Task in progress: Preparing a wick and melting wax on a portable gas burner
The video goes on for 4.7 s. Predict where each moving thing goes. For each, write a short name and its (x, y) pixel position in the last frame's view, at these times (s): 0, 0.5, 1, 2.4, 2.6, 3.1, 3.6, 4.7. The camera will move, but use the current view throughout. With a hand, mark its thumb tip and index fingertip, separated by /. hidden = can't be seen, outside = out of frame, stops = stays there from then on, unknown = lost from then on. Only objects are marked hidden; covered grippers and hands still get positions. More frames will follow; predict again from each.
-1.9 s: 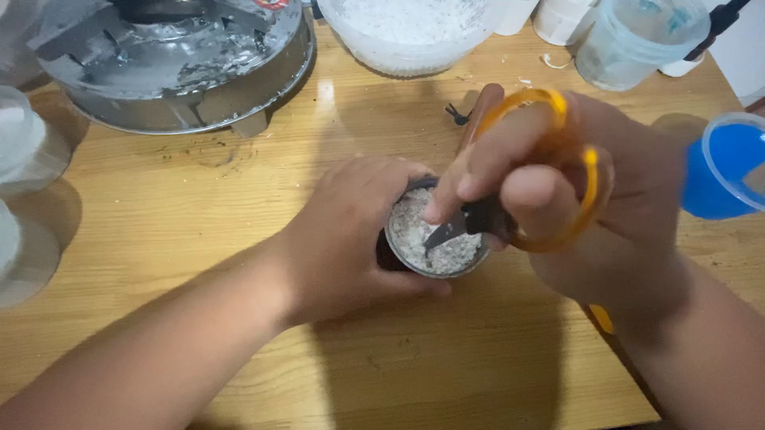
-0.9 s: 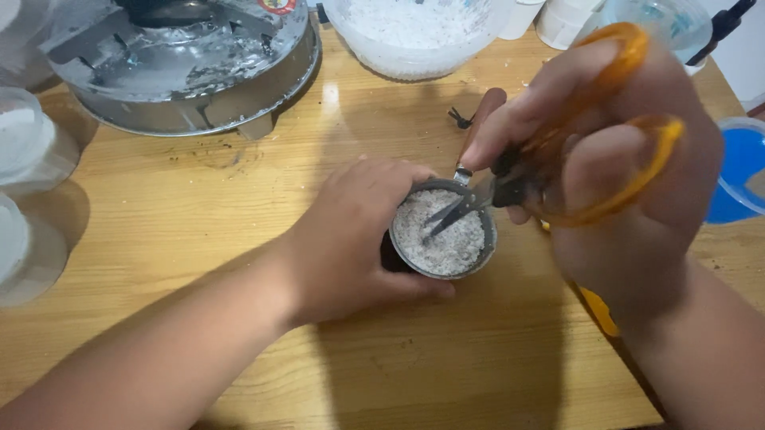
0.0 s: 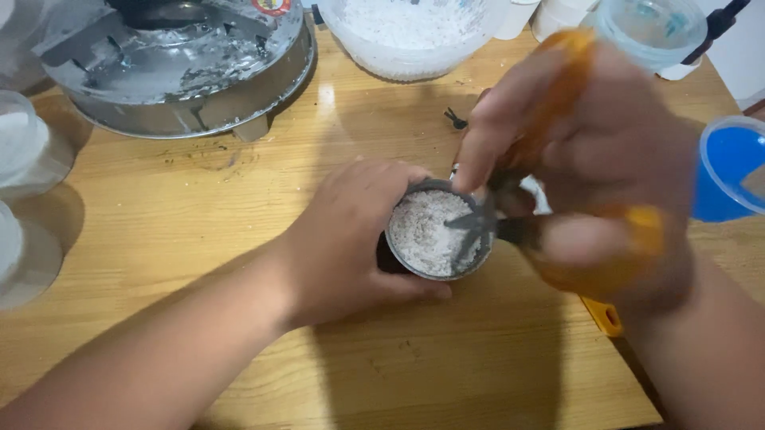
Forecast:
orange-handled scissors: (516, 209) (503, 191) (526, 203) (531, 202) (546, 195) (532, 194) (522, 198) (508, 193)
left hand: (446, 300)/(436, 187) (447, 299)/(444, 187) (446, 299)/(437, 185) (443, 298)/(433, 184) (443, 297)/(436, 184) (445, 298)/(436, 187) (446, 297)/(437, 183) (446, 297)/(465, 180)
right hand: (500, 230)/(495, 117) (521, 186)/(498, 123) (553, 206)/(512, 108) (563, 178)/(495, 200) (677, 203)/(530, 110) (649, 200)/(523, 102) (632, 196)/(511, 111) (590, 191)/(509, 130)

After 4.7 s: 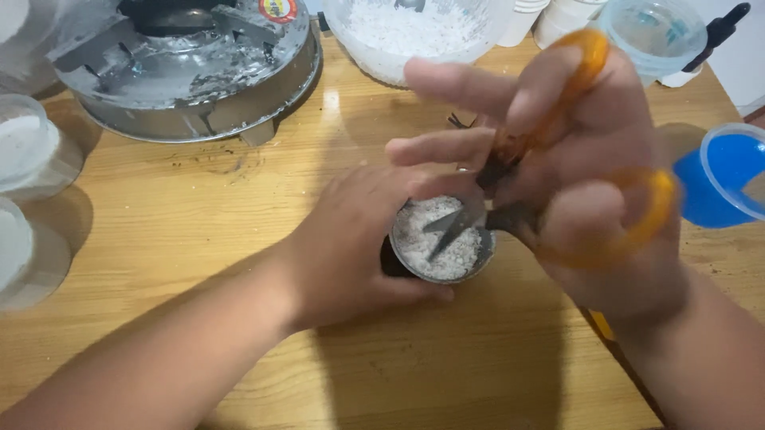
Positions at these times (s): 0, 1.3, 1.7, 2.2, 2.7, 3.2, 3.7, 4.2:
left hand: (447, 301)/(467, 186) (447, 302)/(438, 190) stops
right hand: (586, 201)/(510, 139) (492, 176)/(471, 192) (499, 219)/(482, 194) (511, 171)/(469, 208) (539, 176)/(471, 205) (546, 170)/(487, 204) (527, 178)/(484, 201) (523, 171)/(484, 195)

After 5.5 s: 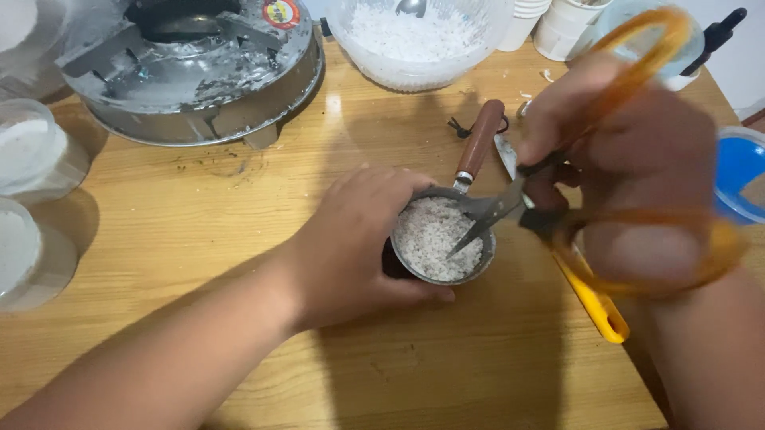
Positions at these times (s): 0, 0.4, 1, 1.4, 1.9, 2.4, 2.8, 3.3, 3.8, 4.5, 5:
orange-handled scissors: (544, 197) (547, 193) (529, 202) (531, 198) (558, 149) (610, 101) (589, 113) (535, 115) (454, 255) (334, 134) (328, 139)
small wooden-handled pot of wax: (442, 236) (442, 236) (442, 236) (442, 236) (442, 236) (419, 199) (419, 209) (433, 237) stops
yellow-handled knife: (567, 263) (567, 263) (567, 263) (567, 263) (567, 263) (567, 263) (567, 263) (567, 263) (567, 263) (565, 243) (668, 193)
left hand: (448, 301)/(441, 194) (450, 303)/(442, 195) (448, 304)/(439, 193) (448, 304)/(439, 193) (446, 304)/(438, 193) (441, 260)/(427, 160) (430, 272)/(428, 167) (428, 297)/(411, 135) (443, 282)/(476, 201) (344, 139)/(311, 75) (306, 97)/(308, 64)
right hand: (601, 211)/(542, 147) (613, 181)/(533, 150) (553, 217)/(519, 154) (560, 158)/(521, 165) (598, 74)/(544, 127) (678, 75)/(617, 71) (617, 98)/(583, 86) (589, 31)/(512, 120) (434, 273)/(397, 228) (544, 245)/(573, 231) (627, 193)/(640, 182)

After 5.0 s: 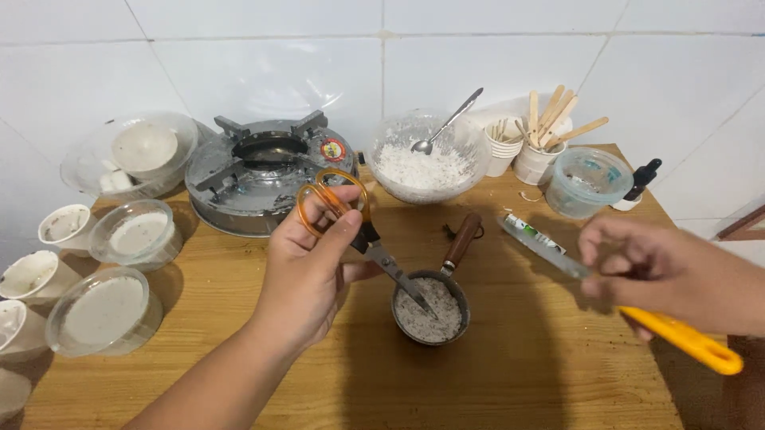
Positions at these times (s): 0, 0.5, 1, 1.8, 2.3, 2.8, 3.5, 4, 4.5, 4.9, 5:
orange-handled scissors: (365, 241) (361, 250) (361, 249) (356, 242) (368, 251) (365, 251) (362, 246) (361, 247) (360, 250) (446, 373) (448, 378)
yellow-handled knife: (610, 290) (640, 226) (580, 233) (563, 254) (577, 284) (582, 317) (581, 292) (576, 268) (556, 247) (597, 257) (597, 256)
left hand: (354, 215)/(356, 195) (351, 226)/(337, 203) (354, 222)/(356, 189) (341, 239)/(347, 183) (356, 250)/(367, 188) (353, 249)/(364, 187) (346, 238)/(352, 180) (347, 238)/(356, 182) (346, 242)/(356, 186) (453, 424)/(398, 425) (447, 421)/(434, 425)
right hand: (583, 289)/(592, 281) (651, 225)/(613, 228) (603, 222)/(591, 212) (590, 255)/(556, 247) (634, 299)/(575, 276) (604, 329)/(543, 312) (596, 310)/(559, 284) (618, 245)/(590, 252) (581, 211)/(557, 233) (649, 228)/(617, 243) (650, 226)/(619, 241)

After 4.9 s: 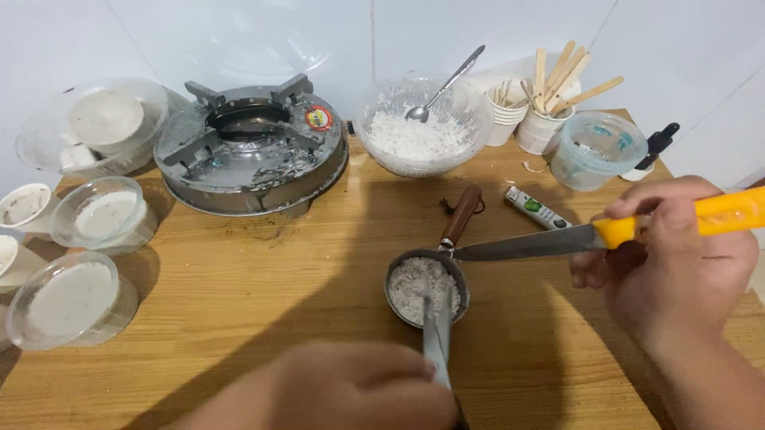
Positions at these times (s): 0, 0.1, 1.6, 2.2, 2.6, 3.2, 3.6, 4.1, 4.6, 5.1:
orange-handled scissors: (439, 364) (441, 369) (410, 379) (283, 226) (299, 219) (269, 202) (267, 190) hidden (671, 176) hidden
small wooden-handled pot of wax: (426, 288) (426, 288) (426, 288) (426, 288) (426, 288) (426, 288) (426, 288) (426, 288) (439, 293) (394, 314)
yellow-handled knife: (612, 233) (612, 232) (568, 215) (567, 223) (595, 208) (567, 240) (521, 251) (518, 264) stops
left hand: (446, 421)/(386, 422) (440, 419)/(426, 419) outside (247, 179)/(263, 207) (267, 176)/(277, 202) (220, 163)/(247, 183) (262, 179)/(256, 195) (416, 333)/(413, 314) (481, 350)/(438, 215) (409, 352)/(420, 244)
right hand: (674, 198)/(631, 215) (675, 196)/(633, 214) (591, 204)/(573, 203) (595, 222)/(570, 207) (636, 206)/(608, 191) (562, 182)/(579, 227) (498, 226)/(537, 197) (425, 285)/(424, 276) (566, 231)/(576, 242) (635, 245)/(647, 223)

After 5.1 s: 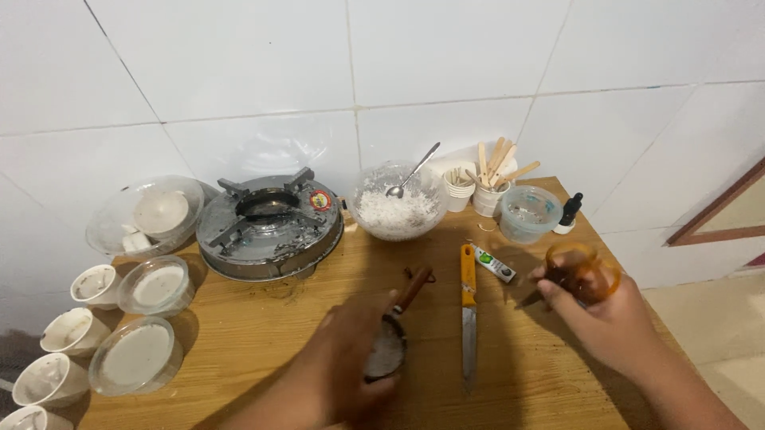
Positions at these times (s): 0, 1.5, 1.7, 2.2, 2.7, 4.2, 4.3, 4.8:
orange-handled scissors: (567, 279) (450, 349) stops
small wooden-handled pot of wax: (382, 348) (263, 385) (250, 389) (228, 399) (194, 404) (224, 344) (233, 340) (267, 341)
yellow-handled knife: (469, 305) (483, 298) (489, 300) (506, 305) stops
round metal portable gas burner: (270, 225) (270, 225) (270, 225) (265, 224) (262, 229) (413, 326) (429, 332) (428, 331)
left hand: (395, 375)/(397, 295) (289, 406)/(243, 326) (281, 404)/(231, 333) (260, 416)/(196, 342) (232, 416)/(158, 338) (258, 358)/(204, 283) (267, 354)/(214, 284) (298, 356)/(252, 289)
right hand: (544, 286)/(550, 270) (503, 307)/(467, 260) (375, 273)/(377, 255) (305, 200)/(290, 215) (302, 211)/(294, 214) (485, 284)/(470, 288) (500, 299)/(483, 303) (492, 310)/(465, 307)

